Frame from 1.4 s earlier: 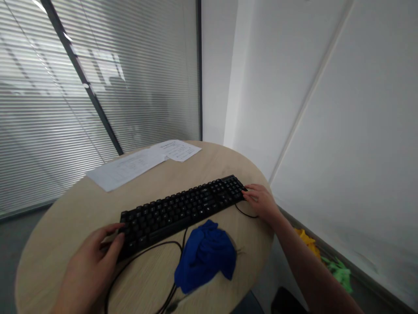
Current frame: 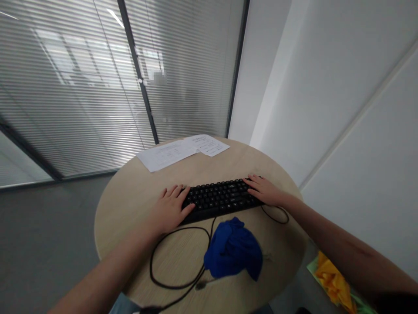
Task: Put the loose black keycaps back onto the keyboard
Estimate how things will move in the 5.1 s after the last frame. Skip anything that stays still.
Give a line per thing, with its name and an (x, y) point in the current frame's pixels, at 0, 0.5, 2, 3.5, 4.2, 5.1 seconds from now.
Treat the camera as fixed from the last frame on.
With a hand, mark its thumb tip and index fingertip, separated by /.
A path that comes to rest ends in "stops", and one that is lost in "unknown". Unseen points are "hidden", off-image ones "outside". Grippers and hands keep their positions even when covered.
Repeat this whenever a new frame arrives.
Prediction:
black keyboard: (219, 197) (219, 197) (219, 197) (219, 197) (219, 197) (238, 183)
blue cloth: (233, 249) (233, 249) (239, 210) (244, 228) stops
black keyboard cable: (180, 257) (180, 257) (192, 251) (169, 233) (185, 183) (205, 167)
left hand: (192, 203)/(189, 188) (196, 203)/(193, 187) (177, 269)/(178, 271) (153, 225)/(158, 220) (177, 185)/(180, 182) (199, 197)/(201, 183)
right hand: (248, 189)/(243, 180) (237, 190)/(233, 179) (250, 198)/(243, 189) (268, 180)/(265, 176) (268, 183)/(264, 180) (278, 183)/(273, 179)

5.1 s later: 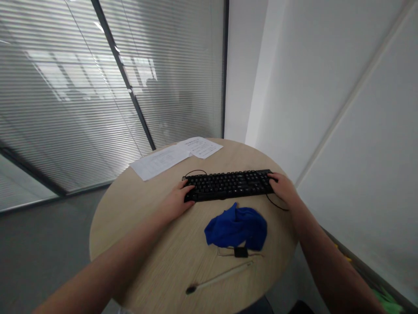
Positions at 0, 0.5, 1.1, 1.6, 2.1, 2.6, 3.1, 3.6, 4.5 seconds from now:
black keyboard: (229, 184) (256, 173) (254, 166) (245, 164) (247, 164) (252, 166) stops
blue cloth: (236, 228) (236, 228) (236, 228) (236, 228) (236, 228) (236, 228) (224, 224) stops
black keyboard cable: (196, 171) (227, 152) (234, 140) (229, 143) stops
small white-handled brush: (219, 277) (219, 277) (219, 277) (219, 277) (219, 277) (219, 277) (201, 248) (195, 247) (195, 247)
left hand: (192, 201)/(193, 187) (221, 170)/(222, 163) (224, 166)/(223, 160) (185, 186)/(188, 181) (184, 188)/(189, 183) (184, 188)/(189, 184) (184, 189)/(189, 185) (182, 189)/(186, 185) (183, 194)/(183, 185)
right hand: (271, 180)/(267, 175) (289, 184)/(289, 180) (273, 194)/(275, 182) (260, 190)/(256, 171) (263, 188)/(262, 171) (240, 244)/(225, 210) (226, 251)/(212, 228) (215, 183)/(212, 182) (217, 191)/(212, 185)

